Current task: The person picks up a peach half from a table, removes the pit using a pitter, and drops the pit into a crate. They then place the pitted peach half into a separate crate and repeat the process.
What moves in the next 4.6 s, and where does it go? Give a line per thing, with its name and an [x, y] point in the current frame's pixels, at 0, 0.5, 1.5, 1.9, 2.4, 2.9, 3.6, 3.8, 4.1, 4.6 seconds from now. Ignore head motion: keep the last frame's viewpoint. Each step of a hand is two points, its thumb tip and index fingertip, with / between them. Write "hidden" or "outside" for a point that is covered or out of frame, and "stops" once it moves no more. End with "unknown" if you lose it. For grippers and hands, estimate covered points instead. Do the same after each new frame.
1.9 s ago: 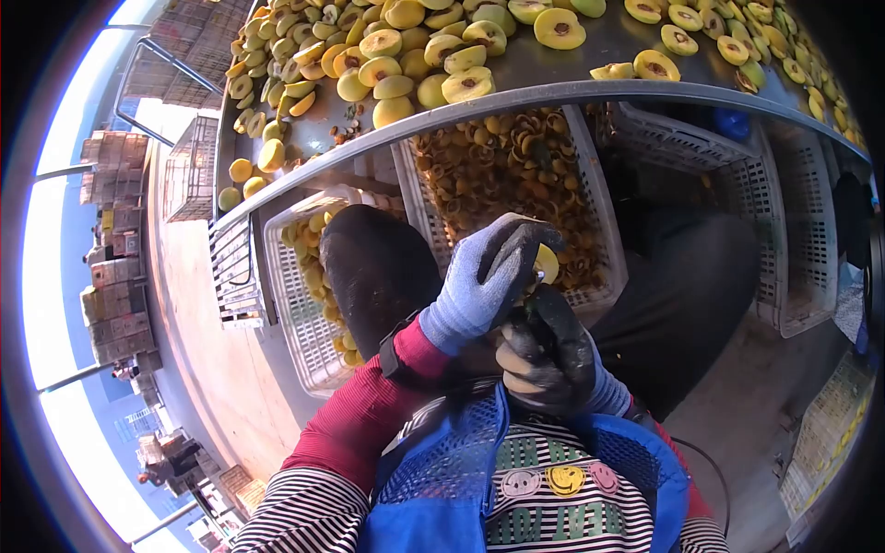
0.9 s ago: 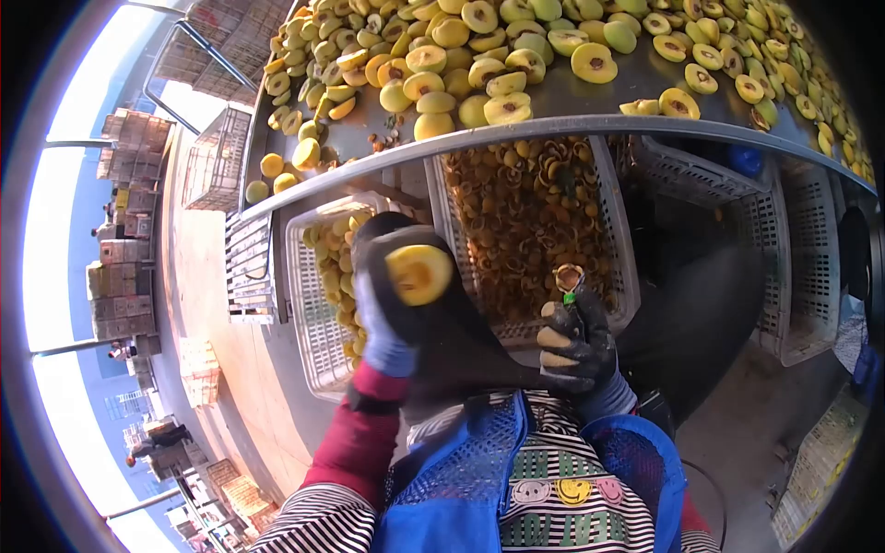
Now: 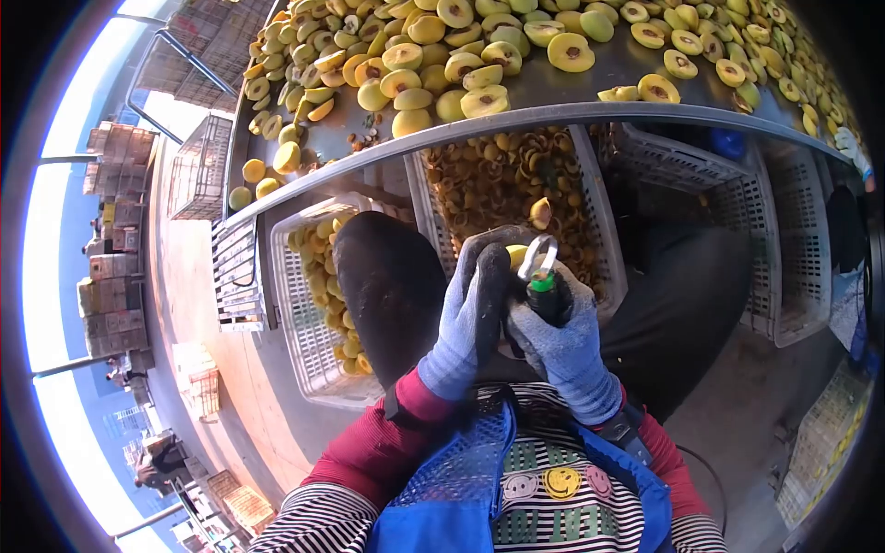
green-collared loop pitter: [541, 276] [554, 273] [536, 221] [572, 223] [547, 276] [548, 279] [548, 282] [529, 268] [554, 245] [545, 248]
yellow peach half: [519, 257] [309, 250] hidden hidden hidden hidden hidden hidden hidden hidden
yellow peach half: [412, 100] [412, 100] [502, 203] [523, 231] [534, 252] [551, 263] [313, 245] hidden hidden hidden
yellow peach half: [411, 123] [411, 123] [411, 123] [411, 123] [411, 123] [411, 123] [411, 123] [411, 123] [426, 99] [530, 223]
left hand: [497, 256]/[516, 234] [297, 245]/[293, 234] [495, 167]/[490, 162] [532, 225]/[526, 201] [510, 217]/[529, 213] [538, 235]/[548, 225] [315, 219]/[309, 218] [406, 124]/[378, 130] [441, 123]/[419, 96] [512, 208]/[523, 183]
right hand: [507, 301]/[512, 264] [538, 295]/[524, 286] [521, 252]/[522, 230] [545, 243]/[559, 227] [547, 297]/[559, 276] [551, 321]/[549, 296] [560, 275]/[543, 317] [544, 265]/[528, 303] [563, 245]/[541, 278] [541, 277]/[546, 247]

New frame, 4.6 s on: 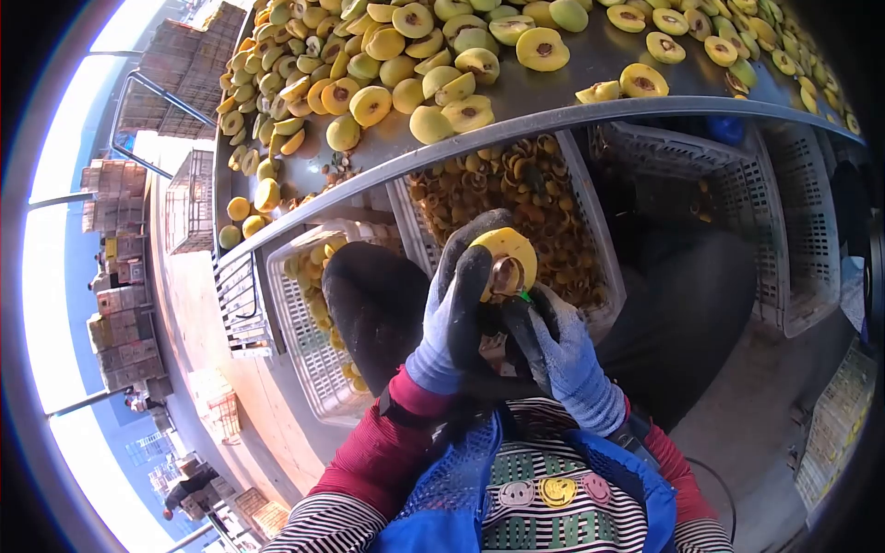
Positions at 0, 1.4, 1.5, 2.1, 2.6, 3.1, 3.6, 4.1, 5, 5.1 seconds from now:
green-collared loop pitter: [520, 290] [548, 328] [545, 332] [553, 360] [509, 320] [468, 250] [498, 297] [509, 313] [527, 340] [542, 323]
yellow peach half: [503, 263] [526, 302] [526, 305] [537, 314] hidden hidden hidden hidden hidden hidden
yellow-green peach half: [343, 133] [343, 133] [343, 133] [343, 133] [343, 133] [428, 211] [480, 270] [524, 292] [532, 303] [493, 304]
brown peach pit: hidden hidden hidden [555, 329] [506, 298] [467, 237] hidden hidden hidden hidden
left hand: [478, 255]/[493, 218] [527, 291]/[518, 267] [519, 293]/[518, 270] [513, 295]/[536, 293] [311, 156]/[294, 153] [408, 185]/[425, 169] [446, 252]/[474, 234] [509, 269]/[524, 257] [517, 278]/[539, 291] [460, 271]/[501, 276]
right hand: [518, 320]/[520, 291] [528, 357]/[545, 324] [529, 359]/[543, 328] [567, 339]/[556, 399] [528, 310]/[506, 355] [499, 261]/[472, 298] [489, 339]/[489, 302] [518, 357]/[515, 332] [545, 329]/[541, 382] [558, 314]/[550, 363]

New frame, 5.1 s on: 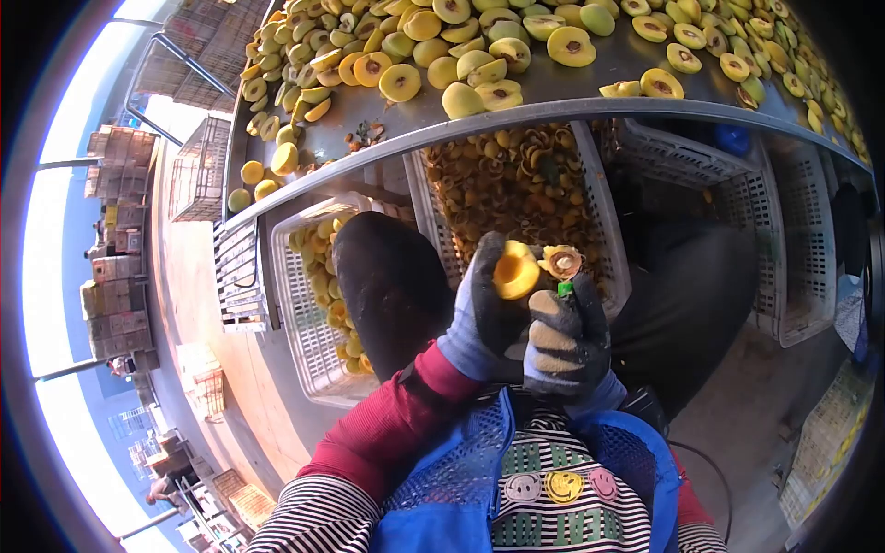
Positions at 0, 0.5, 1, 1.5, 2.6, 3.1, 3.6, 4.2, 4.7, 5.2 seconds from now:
green-collared loop pitter: [564, 286] [517, 290] [556, 207] [537, 269] [545, 241] [583, 227] [552, 241] [572, 269] [588, 293] [558, 256]
yellow peach half: hidden hidden [506, 196] [534, 237] hidden hidden hidden hidden hidden hidden
yellow-green peach half: [462, 101] [462, 101] [462, 101] [462, 101] [462, 101] [454, 79] [547, 210] [570, 251] [430, 229] hidden
large yellow peach half: [498, 95] [498, 95] [498, 95] [498, 95] [498, 95] [498, 95] [498, 95] [498, 95] [498, 95] [537, 83]
brown peach pit: [561, 261] [511, 268] hidden hidden hidden hidden hidden hidden hidden hidden
left hand: [486, 233]/[524, 243] [447, 118]/[412, 118] [506, 180]/[524, 170] [518, 210]/[533, 205] [416, 118]/[402, 110] [470, 96]/[461, 71] [533, 191]/[546, 179] [560, 234]/[561, 221] [394, 207]/[409, 198] [551, 91]/[512, 83]
right hand: [578, 280]/[571, 326] [533, 278]/[518, 321] [567, 220]/[532, 252] [520, 307]/[527, 275] [551, 248]/[526, 279] [582, 234]/[555, 264] [542, 287]/[547, 243] [583, 280]/[551, 325] [603, 282]/[598, 330] [572, 264]/[546, 294]

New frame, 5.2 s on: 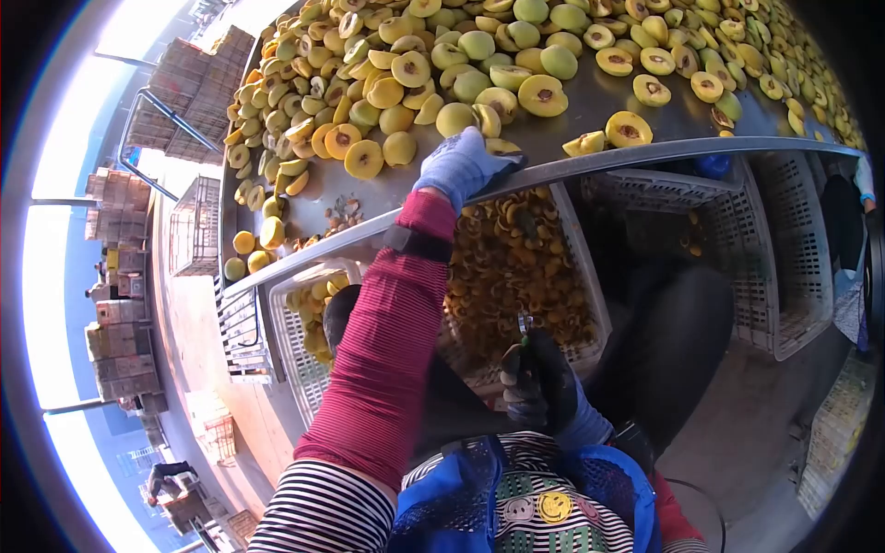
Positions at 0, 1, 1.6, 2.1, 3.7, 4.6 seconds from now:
green-collared loop pitter: [524, 332] [541, 348] [535, 375] hidden [550, 376] [498, 284]
large yellow peach half: [499, 148] [509, 339] [522, 350] [520, 351] [297, 326] hidden
yellow peach half: [364, 159] [364, 159] [364, 159] [364, 159] [364, 159] [439, 254]
left hand: [512, 158]/[475, 150] [482, 320]/[501, 289] [528, 337]/[534, 323] [533, 343]/[527, 322] [305, 318]/[292, 303] [458, 261]/[449, 231]
right hand: [538, 337]/[512, 370] [536, 365]/[537, 350] [519, 403]/[531, 376] [522, 403]/[533, 370] [568, 366]/[547, 408] [503, 301]/[480, 319]

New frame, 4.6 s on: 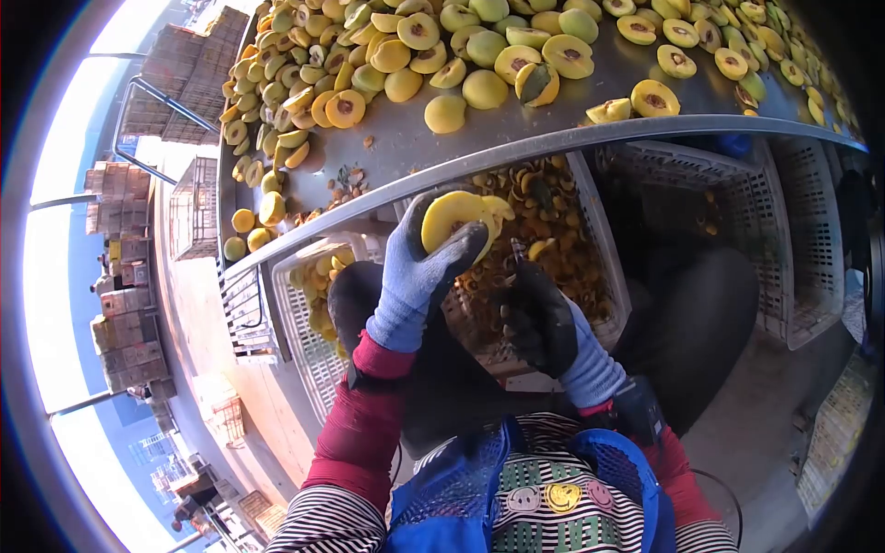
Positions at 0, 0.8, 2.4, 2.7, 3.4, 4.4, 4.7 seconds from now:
green-collared loop pitter: [519, 259] [540, 341] hidden [546, 383] [549, 367] [484, 107] [503, 113]
yellow peach half: [456, 225] [525, 321] [550, 339] [556, 347] [483, 341] hidden hidden
left hand: [477, 233]/[466, 200] [495, 304]/[523, 281] [550, 327]/[554, 311] [549, 335]/[570, 329] [431, 319]/[475, 309] outside [434, 24]/[436, 2]
right hand: [524, 278]/[499, 296] [517, 376]/[524, 348] [536, 388]/[525, 395] [563, 367]/[555, 421] [573, 354]/[555, 401] [479, 104]/[473, 145] [501, 108]/[480, 134]

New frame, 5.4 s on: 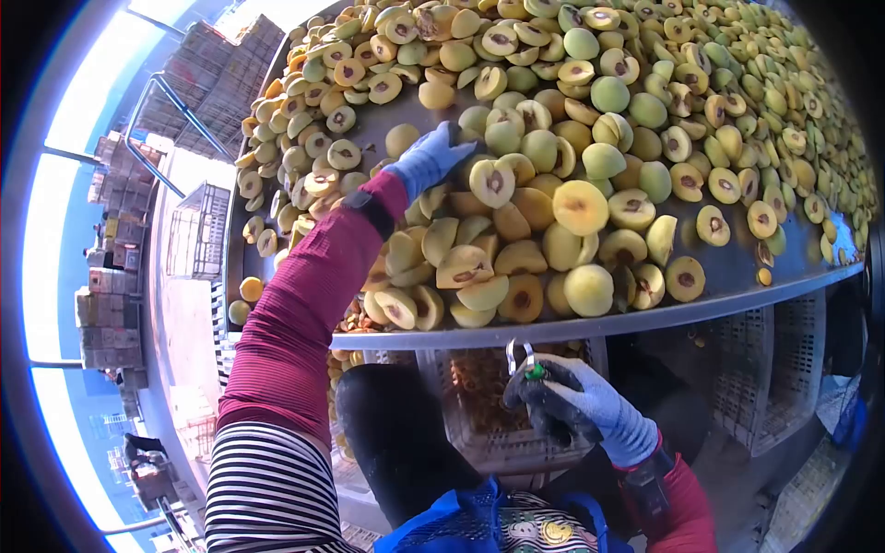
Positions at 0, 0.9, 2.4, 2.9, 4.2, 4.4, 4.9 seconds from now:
green-collared loop pitter: [531, 369] [592, 494] [512, 531] [526, 502] [554, 471] [533, 505] [534, 506]
large yellow peach half: hidden [550, 508] [526, 499] [305, 408] hidden hidden hidden
yellow-green peach half: [483, 293] [483, 293] [483, 293] [483, 293] [516, 473] [522, 468] [526, 482]
left hand: [478, 146]/[454, 134] [484, 516]/[502, 463] [513, 496]/[525, 483] [315, 420]/[297, 403] [516, 476]/[531, 455] [502, 471]/[513, 455] [521, 484]/[526, 473]
right hand: [531, 385]/[516, 390] [571, 517]/[558, 481] [527, 518]/[512, 551] [538, 492]/[518, 522] [543, 487]/[549, 469] [533, 510]/[539, 500] [522, 518]/[535, 502]

